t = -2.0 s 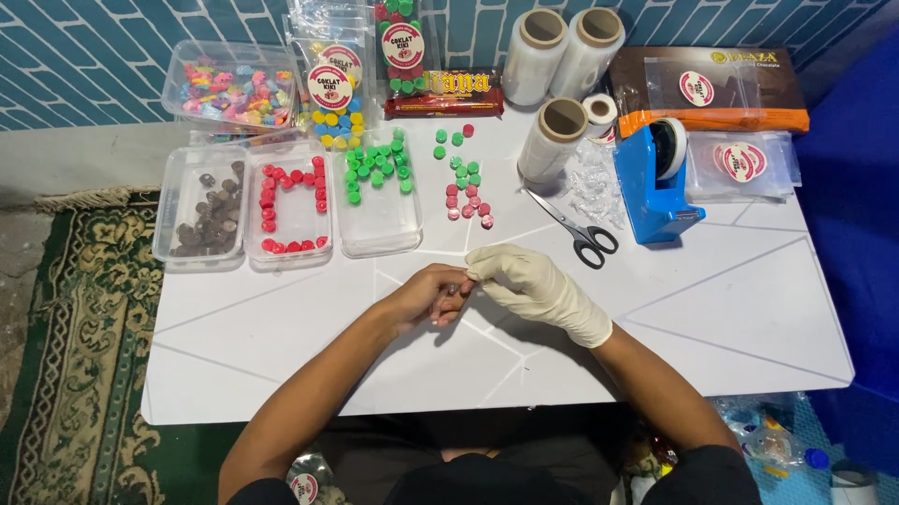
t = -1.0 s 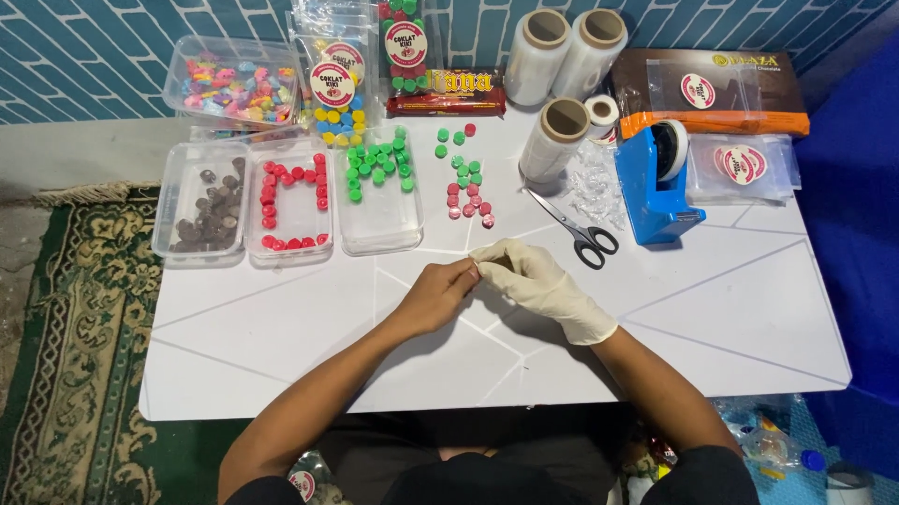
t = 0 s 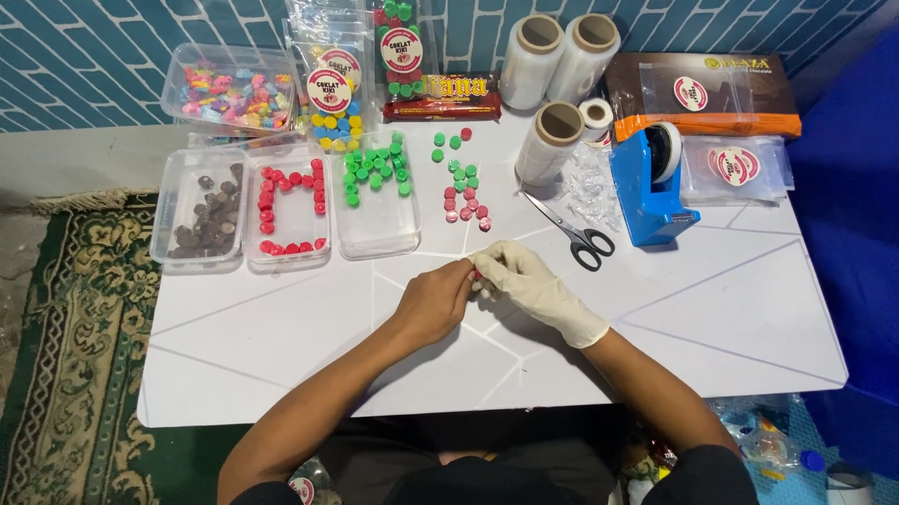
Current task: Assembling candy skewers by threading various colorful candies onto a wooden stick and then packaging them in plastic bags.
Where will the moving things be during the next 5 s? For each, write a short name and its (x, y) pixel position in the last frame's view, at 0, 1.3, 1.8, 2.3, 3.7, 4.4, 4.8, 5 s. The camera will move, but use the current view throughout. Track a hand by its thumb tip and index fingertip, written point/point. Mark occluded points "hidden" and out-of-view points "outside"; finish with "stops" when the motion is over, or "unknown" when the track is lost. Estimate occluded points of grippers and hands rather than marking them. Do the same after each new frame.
right hand: (476, 256)/(471, 265) (475, 274)/(466, 265) (476, 266)/(472, 261) (478, 270)/(477, 269) (473, 282)/(471, 249) (481, 258)/(475, 258) (479, 273)/(469, 268) (481, 262)/(471, 253)

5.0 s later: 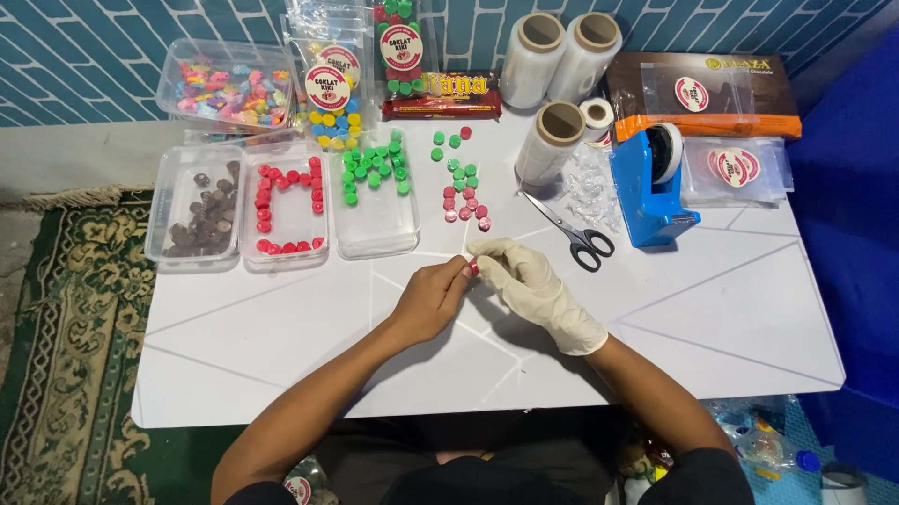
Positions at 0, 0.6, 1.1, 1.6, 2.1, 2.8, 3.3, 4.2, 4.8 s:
small red wrapped candy: (473, 267) (469, 270) (466, 273) (471, 269) (472, 269) (474, 270) (473, 270) (474, 288) (474, 288)
left hand: (465, 268)/(461, 290) (463, 273)/(465, 293) (465, 279)/(465, 293) (466, 277)/(467, 292) (469, 278)/(466, 291) (468, 277)/(467, 291) (465, 273)/(464, 290) (447, 264)/(458, 274) (468, 276)/(459, 252)
right hand: (482, 263)/(471, 254) (473, 271)/(469, 258) (470, 278)/(465, 263) (469, 276)/(470, 256) (475, 270)/(471, 255) (474, 274)/(472, 243) (481, 264)/(479, 240) stops

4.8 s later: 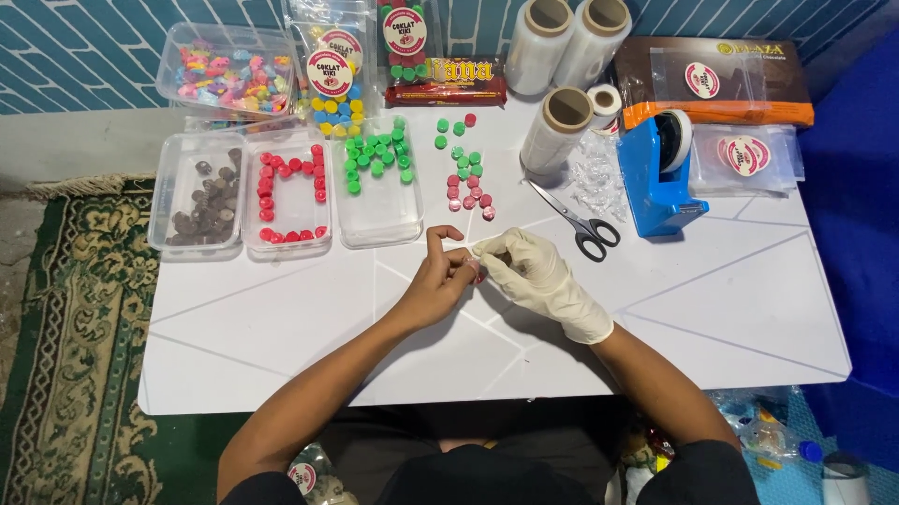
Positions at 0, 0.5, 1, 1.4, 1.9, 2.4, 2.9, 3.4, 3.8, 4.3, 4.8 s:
small red wrapped candy: (479, 276) (475, 274) (476, 260) (477, 263) (478, 263) (481, 259) (477, 247) stops
small piece of clear tape: hidden hidden hidden hidden hidden hidden (530, 235) (474, 233) (477, 236) (477, 239) (484, 237)
left hand: (472, 265)/(462, 241) (477, 281)/(477, 268) (479, 268)/(477, 256) (479, 271)/(476, 261) (480, 269)/(477, 260) (480, 268)/(480, 252) (476, 256)/(473, 235) stops
right hand: (481, 256)/(478, 251) (625, 165)/(636, 150) (706, 180)/(699, 198) (687, 195)/(688, 198) (707, 211)/(706, 218) (674, 219)/(670, 223) (547, 238)/(533, 239) (496, 224)/(481, 230) (491, 229)/(481, 234) (488, 233)/(481, 237) (489, 235)/(481, 223)

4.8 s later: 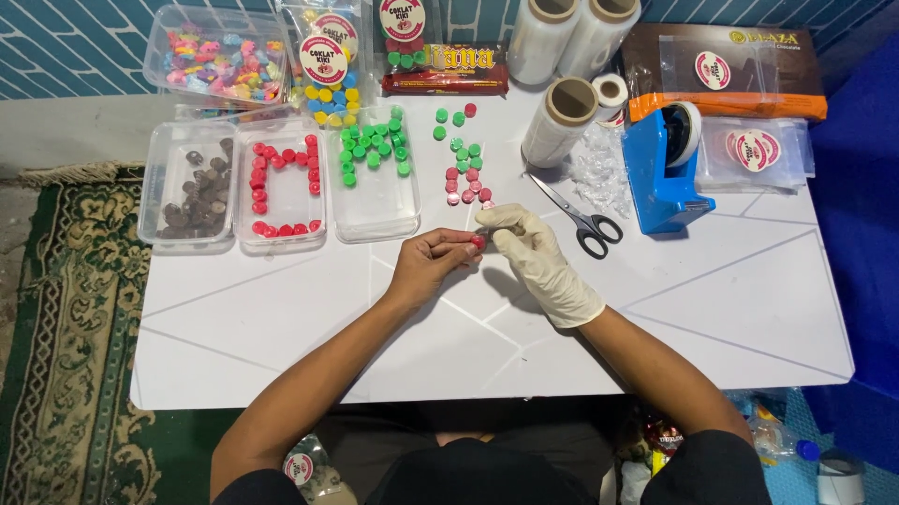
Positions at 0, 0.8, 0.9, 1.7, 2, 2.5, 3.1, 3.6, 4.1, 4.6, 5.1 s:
small red wrapped candy: (478, 241) (476, 242) (477, 241) (479, 243) (478, 243) (475, 244) (471, 241) (474, 251) (480, 257) stops
small piece of clear tape: (483, 233) hidden hidden hidden hidden hidden hidden (481, 242) (482, 246) stops
left hand: (477, 248)/(475, 236) (476, 246)/(475, 235) (476, 246)/(476, 235) (476, 248)/(475, 237) (477, 249)/(477, 238) (482, 254)/(477, 240) (473, 247)/(464, 234) (476, 256)/(469, 243) (481, 266)/(479, 256) stops
right hand: (488, 231)/(481, 218) (485, 231)/(478, 229) (487, 228)/(480, 226) (480, 233)/(472, 229) (480, 234)/(473, 228) (482, 236)/(475, 232) (481, 236)/(475, 228) (485, 248)/(480, 220) (490, 246)/(487, 227) (497, 250)/(515, 270) (494, 254)/(495, 249)

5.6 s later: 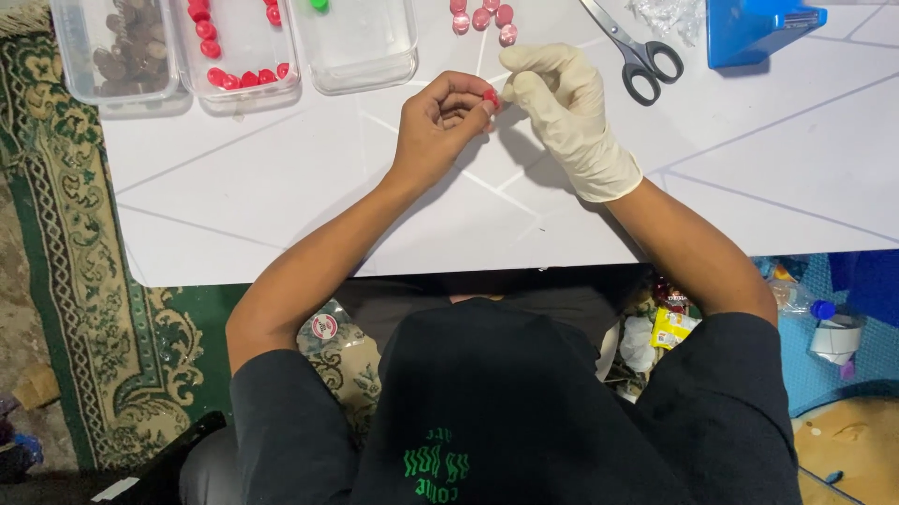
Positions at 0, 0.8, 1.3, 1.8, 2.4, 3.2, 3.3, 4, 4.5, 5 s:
small red wrapped candy: (490, 97) (480, 76) (489, 80) (493, 84) (490, 81) (478, 81) (476, 75) (491, 85) (498, 80) (495, 88)
small piece of clear tape: (500, 86) (493, 68) hidden hidden hidden hidden hidden hidden hidden hidden
left hand: (491, 106)/(490, 98) (485, 84)/(479, 67) (488, 91)/(486, 71) (491, 96)/(491, 71) (492, 91)/(491, 70) (478, 81)/(481, 72) (477, 74)/(478, 66) (493, 91)/(492, 77) stops
right hand: (520, 78)/(563, 112) (498, 68)/(497, 46) (502, 66)/(505, 70) (497, 71)/(499, 76) (499, 72)/(499, 72) (506, 56)/(507, 62) (509, 48)/(506, 46) (496, 74)/(505, 47) (507, 63)/(507, 50) (501, 76)/(501, 68)

